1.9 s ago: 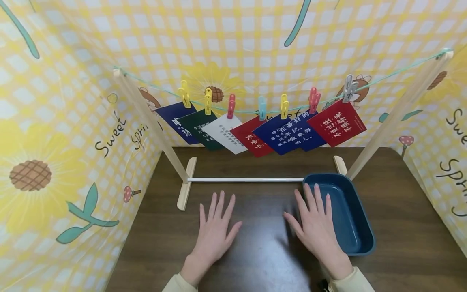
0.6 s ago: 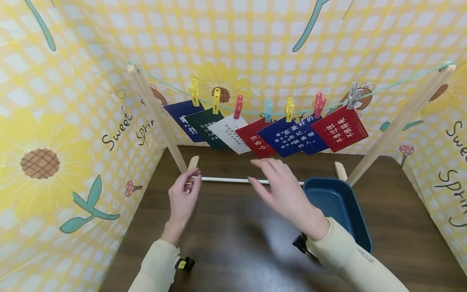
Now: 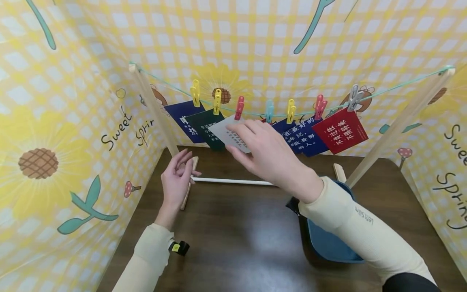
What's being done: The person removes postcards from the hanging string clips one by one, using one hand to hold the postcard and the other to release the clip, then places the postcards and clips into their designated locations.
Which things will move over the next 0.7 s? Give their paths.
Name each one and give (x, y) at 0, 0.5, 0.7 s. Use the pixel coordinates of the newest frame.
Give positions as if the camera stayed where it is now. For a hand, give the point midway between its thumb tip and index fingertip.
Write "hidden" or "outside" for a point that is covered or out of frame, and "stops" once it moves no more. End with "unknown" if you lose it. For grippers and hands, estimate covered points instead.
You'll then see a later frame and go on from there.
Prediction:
left hand: (184, 155) (179, 146) (179, 142)
right hand: (219, 140) (194, 99) (190, 88)

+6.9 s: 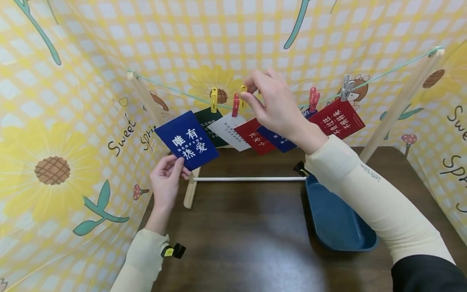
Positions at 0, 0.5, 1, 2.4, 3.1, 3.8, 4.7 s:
blue postcard with four large white characters: (187, 141) (196, 144) (206, 149) (225, 163) (233, 174) (241, 186) (253, 199)
yellow clothespin: (243, 96) (255, 106) (265, 117) (291, 139) (301, 149) (309, 158) (317, 169)
left hand: (176, 158) (183, 162) (191, 165) (207, 176) (215, 186) (221, 197) (233, 207)
right hand: (235, 94) (246, 103) (257, 114) (284, 137) (293, 147) (300, 158) (306, 169)

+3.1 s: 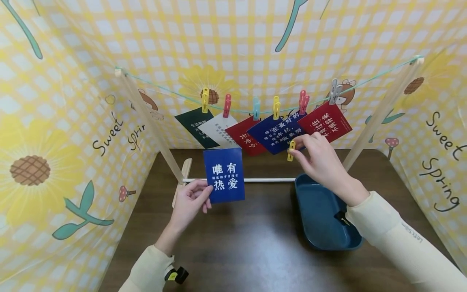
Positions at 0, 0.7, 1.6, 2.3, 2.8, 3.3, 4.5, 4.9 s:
blue postcard with four large white characters: (224, 175) (231, 188) (244, 200) (246, 211) (246, 216) (246, 220) (244, 230) (245, 233)
yellow clothespin: (291, 151) (299, 160) (306, 170) (309, 182) (309, 188) (309, 192) (314, 217) (315, 220)
left hand: (205, 187) (211, 198) (223, 209) (227, 217) (228, 221) (228, 225) (226, 233) (226, 235)
right hand: (283, 149) (290, 160) (296, 171) (298, 182) (299, 189) (299, 192) (300, 211) (303, 213)

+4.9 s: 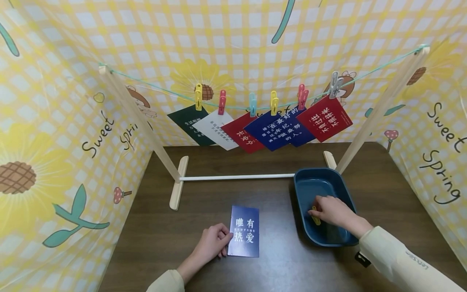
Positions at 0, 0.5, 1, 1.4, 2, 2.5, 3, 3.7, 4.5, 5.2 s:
left hand: (224, 234) (223, 235) (223, 234) (223, 235) (223, 235) (223, 236) (222, 236) (214, 225) (203, 202) (201, 186)
right hand: (302, 210) (303, 211) (305, 212) (304, 212) (304, 212) (304, 210) (304, 209) (297, 196) (283, 170) (261, 154)

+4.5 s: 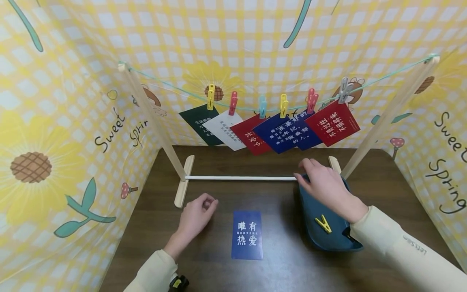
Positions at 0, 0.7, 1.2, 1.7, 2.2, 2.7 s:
left hand: (209, 201) (207, 185) (202, 173) (197, 162) (193, 149) (188, 139)
right hand: (289, 172) (268, 155) (243, 142) (225, 131) (218, 105) (209, 88)

